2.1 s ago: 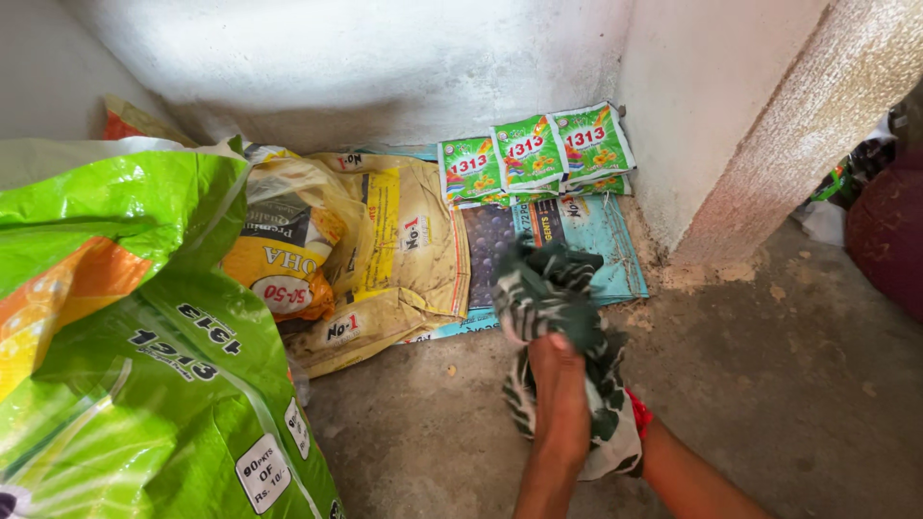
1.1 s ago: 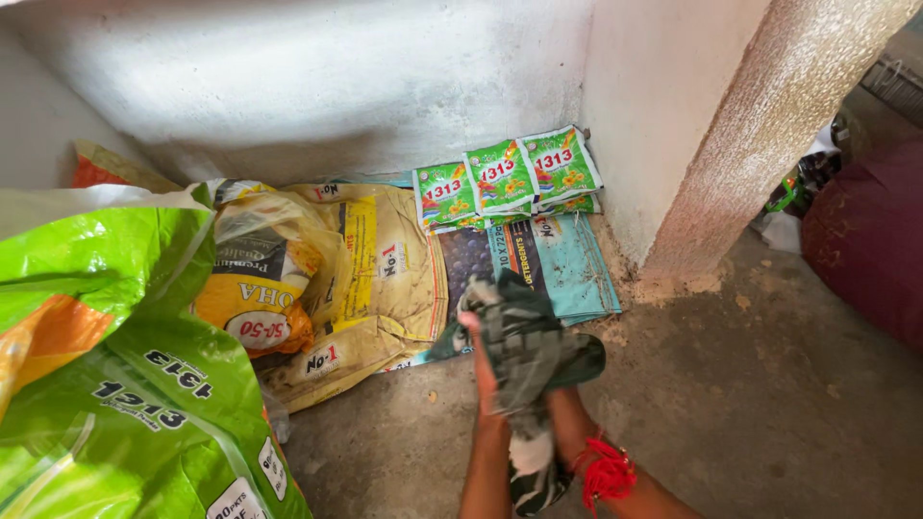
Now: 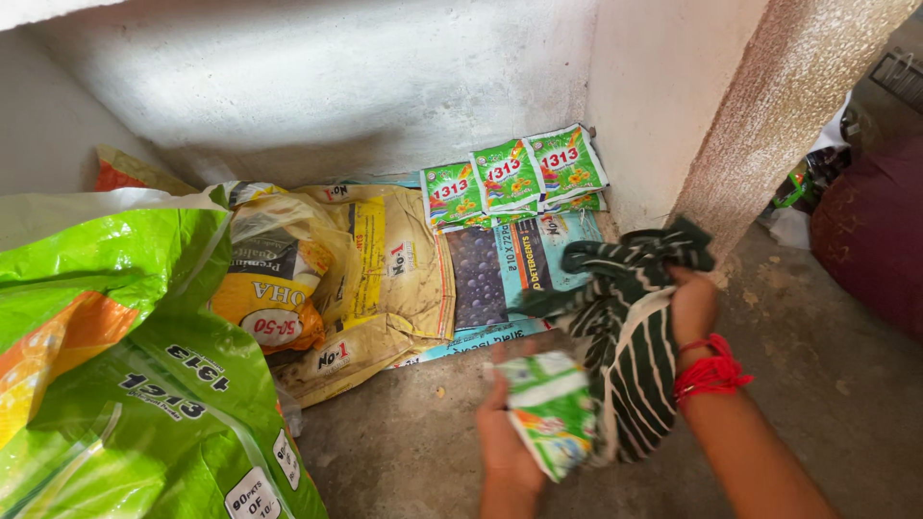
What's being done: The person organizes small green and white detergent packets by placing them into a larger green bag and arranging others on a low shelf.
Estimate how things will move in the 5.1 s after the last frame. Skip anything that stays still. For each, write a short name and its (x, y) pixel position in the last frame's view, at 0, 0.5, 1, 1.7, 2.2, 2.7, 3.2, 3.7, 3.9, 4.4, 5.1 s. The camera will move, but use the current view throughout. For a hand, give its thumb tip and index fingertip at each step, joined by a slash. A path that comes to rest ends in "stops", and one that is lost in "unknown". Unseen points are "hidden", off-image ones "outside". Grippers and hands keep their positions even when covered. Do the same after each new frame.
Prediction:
dark green striped cloth: (627, 329) (617, 399) stops
small green detergent packet: (551, 412) (503, 359) (542, 335) (525, 331) (518, 322) (503, 293) (455, 202) (453, 207) stops
large green detergent sack: (137, 389) (137, 389) (137, 389) (137, 389) (137, 389) (137, 389) (137, 389) (137, 389) (137, 389) (192, 442) (242, 442)
left hand: (495, 371)/(500, 344) (471, 301)/(437, 280) (527, 326)/(465, 304) (504, 331)/(515, 329) (513, 350)/(514, 346) (475, 298)/(483, 307) (439, 213)/(428, 213) (432, 224)/(419, 223) (415, 219)/(406, 217) (117, 332)/(99, 332) (193, 413)/(183, 422)
right hand: (674, 270)/(665, 263) (519, 423)/(492, 335) (558, 324)/(547, 301) (543, 304)/(532, 299) (534, 349)/(535, 349) (530, 285)/(530, 285) (481, 204)/(488, 213) (488, 217)/(487, 218) (475, 204)/(470, 205) (66, 219)/(44, 230) (188, 402)/(209, 364)

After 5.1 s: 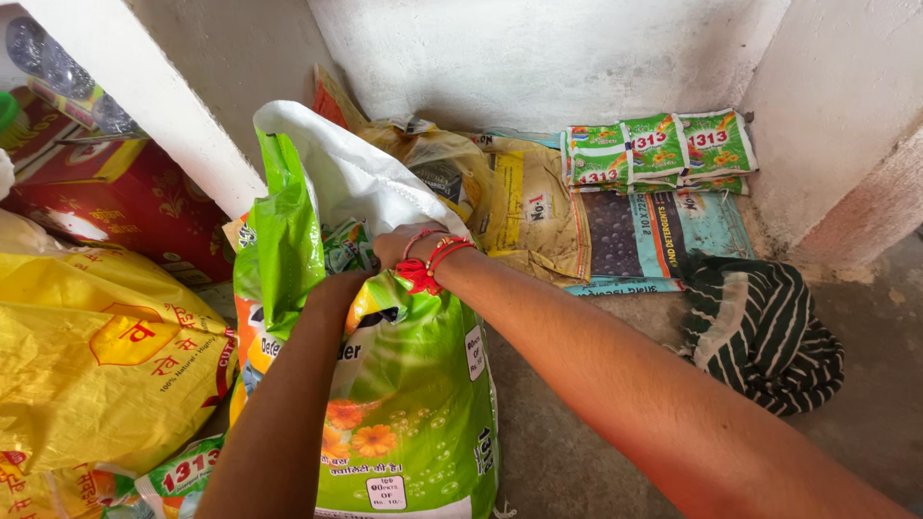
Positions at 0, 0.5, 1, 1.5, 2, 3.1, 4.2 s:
dark green striped cloth: (760, 332) (760, 332) (760, 332) (760, 332) (760, 332) (760, 332) (710, 361)
small green detergent packet: hidden (352, 169) (663, 125) (701, 277) (680, 287) (655, 317) (756, 280)
large green detergent sack: (372, 346) (368, 346) (350, 299) stops
left hand: (369, 301)/(359, 307) (330, 189)/(326, 196) (645, 137)/(623, 98) (685, 280)/(679, 281) (695, 315)/(685, 306) (589, 301)/(647, 275) (752, 296)/(710, 246)
right hand: (384, 285)/(394, 261) (369, 214)/(360, 149) (663, 123)/(666, 84) (717, 267)/(719, 261) (690, 290)/(686, 278) (736, 327)/(746, 305) (697, 318)/(659, 295)

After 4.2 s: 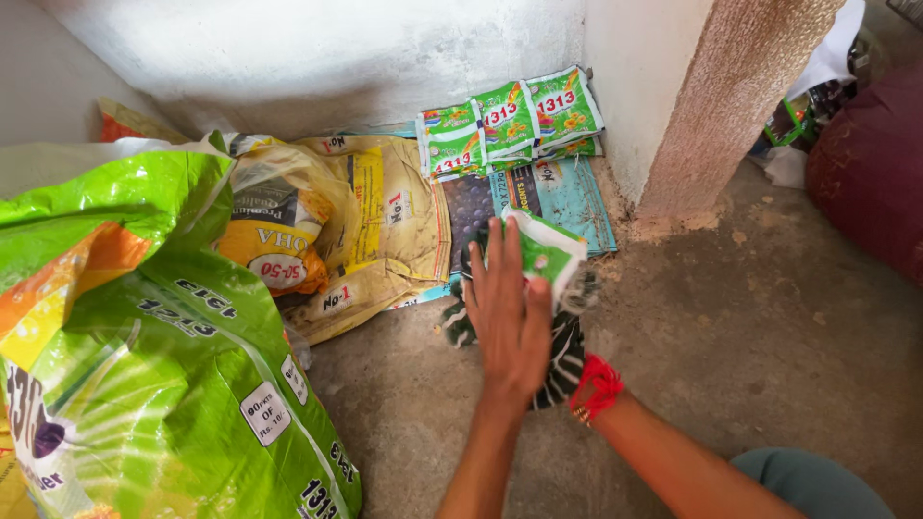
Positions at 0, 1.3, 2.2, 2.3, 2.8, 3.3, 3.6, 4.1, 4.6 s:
dark green striped cloth: (545, 334) (540, 269) (485, 296) (486, 296) (528, 315) (514, 305) (523, 312) (516, 308) (519, 338)
small green detergent packet: (542, 257) hidden (400, 361) (410, 357) (466, 291) (488, 287) (496, 250) (487, 266) (473, 268)
left hand: (533, 277)/(503, 226) (549, 334)/(557, 304) (332, 353)/(364, 328) (347, 347)/(377, 325) (427, 269)/(421, 258) (456, 282)/(428, 246) (503, 252)/(493, 217) (519, 303)/(483, 240) (505, 289)/(478, 243)
right hand: (532, 292)/(501, 272) (575, 237)/(546, 214) (483, 344)/(491, 277) (481, 353)/(484, 303) (549, 256)/(522, 251) (529, 257)/(485, 253) (545, 241)/(508, 235) (551, 254)/(512, 245) (532, 274)/(490, 266)

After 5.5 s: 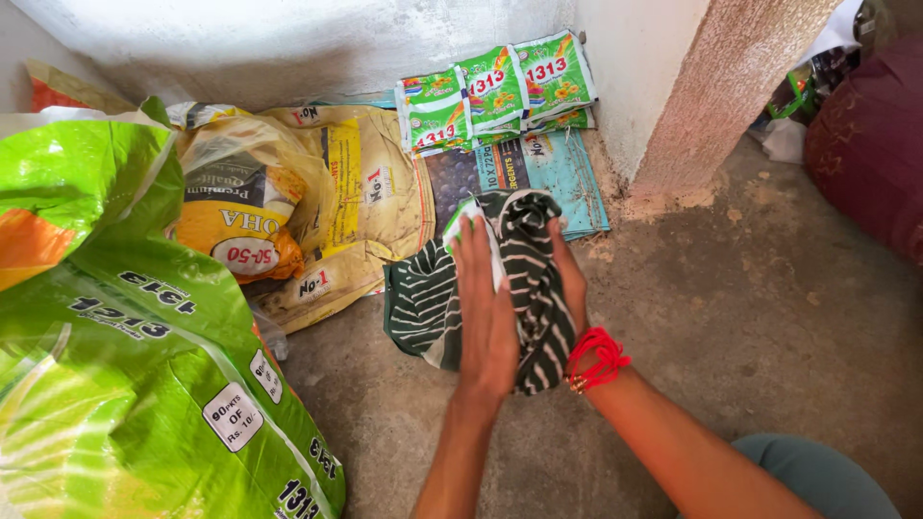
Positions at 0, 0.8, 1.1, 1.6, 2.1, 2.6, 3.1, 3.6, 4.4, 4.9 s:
dark green striped cloth: (512, 296) (564, 261) (596, 316) stops
small green detergent packet: (473, 245) (477, 275) (464, 253) (545, 226) (512, 236) (511, 47) (532, 69) (544, 63) stops
left hand: (507, 274)/(479, 216) (438, 274)/(458, 242) (432, 246)/(419, 199) (493, 233)/(453, 218) (492, 237)/(498, 241) (490, 78)/(484, 79) (516, 105)/(507, 90) (361, 76)/(366, 72) (179, 287)/(177, 268) (180, 278)/(176, 260)
right hand: (554, 225)/(507, 220) (580, 198)/(550, 198) (564, 216)/(587, 205) (544, 235)/(536, 211) (524, 239)/(523, 239) (539, 59)/(537, 37) (553, 108)/(553, 89) (438, 125)/(433, 129) (162, 279)/(163, 265) (164, 276)/(163, 261)

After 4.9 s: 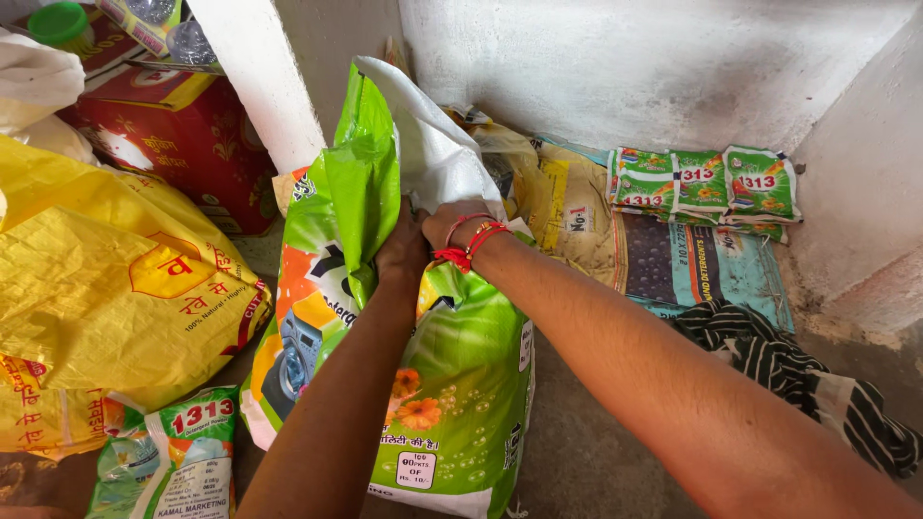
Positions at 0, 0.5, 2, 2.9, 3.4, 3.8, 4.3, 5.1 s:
dark green striped cloth: (786, 375) (786, 375) (786, 375) (786, 375) (786, 375) (843, 403) (754, 395) (808, 416)
small green detergent packet: hidden hidden (773, 335) (721, 343) (735, 394) (661, 394) (607, 333) (806, 306)
left hand: (421, 244)/(419, 229) (422, 248)/(413, 243) (761, 321)/(741, 313) (693, 324)/(699, 310) (673, 344)/(723, 327) (608, 349)/(653, 329) (642, 361)/(653, 333) (857, 326)/(814, 270)
right hand: (438, 237)/(434, 226) (445, 260)/(446, 239) (807, 337)/(792, 331) (758, 322)/(745, 338) (791, 321)/(802, 298) (799, 347)/(807, 342) (713, 383)/(709, 325) (789, 388)/(734, 357)

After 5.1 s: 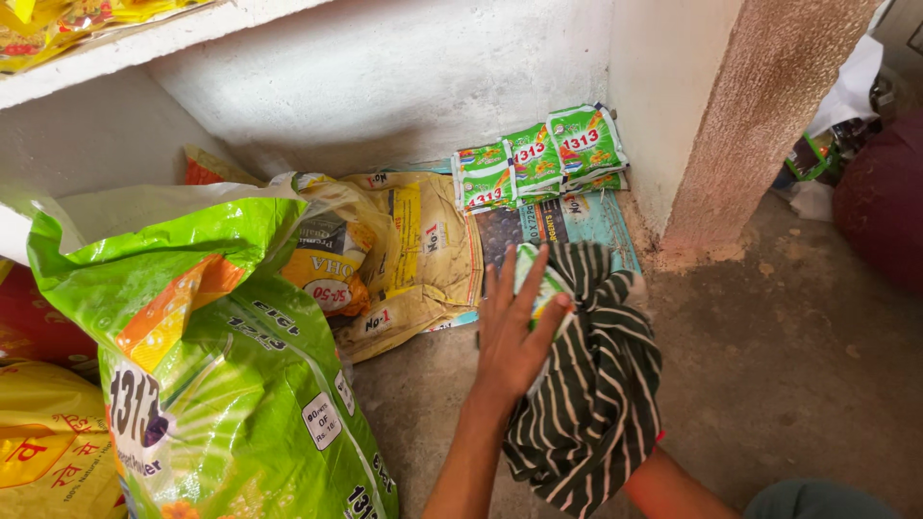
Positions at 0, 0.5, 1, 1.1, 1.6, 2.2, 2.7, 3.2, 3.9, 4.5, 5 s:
dark green striped cloth: (584, 378) (587, 398) (607, 379) (625, 365) (596, 397) (632, 359) (620, 366) (607, 359) (604, 369) (588, 410) (611, 390)
small green detergent packet: (537, 285) (536, 308) (550, 325) (567, 343) (526, 297) (578, 332) (567, 336) (544, 354) (529, 220) (580, 344) (567, 323)
left hand: (568, 295)/(545, 245) (568, 285)/(537, 235) (590, 338)/(562, 291) (626, 374)/(594, 311) (565, 295)/(555, 261) (612, 371)/(633, 324) (600, 362)/(598, 337) (573, 323)/(563, 348) (468, 216)/(493, 202) (532, 294)/(547, 300) (619, 315)/(553, 290)
right hand: (589, 347)/(555, 327) (579, 351)/(550, 332) (586, 342)/(561, 326) (593, 341)/(568, 326) (585, 359)/(561, 341) (609, 342)/(588, 326) (602, 347)/(572, 340) (602, 337)/(573, 329) (602, 337)/(570, 329) (609, 355)/(576, 349) (607, 345)/(576, 341)

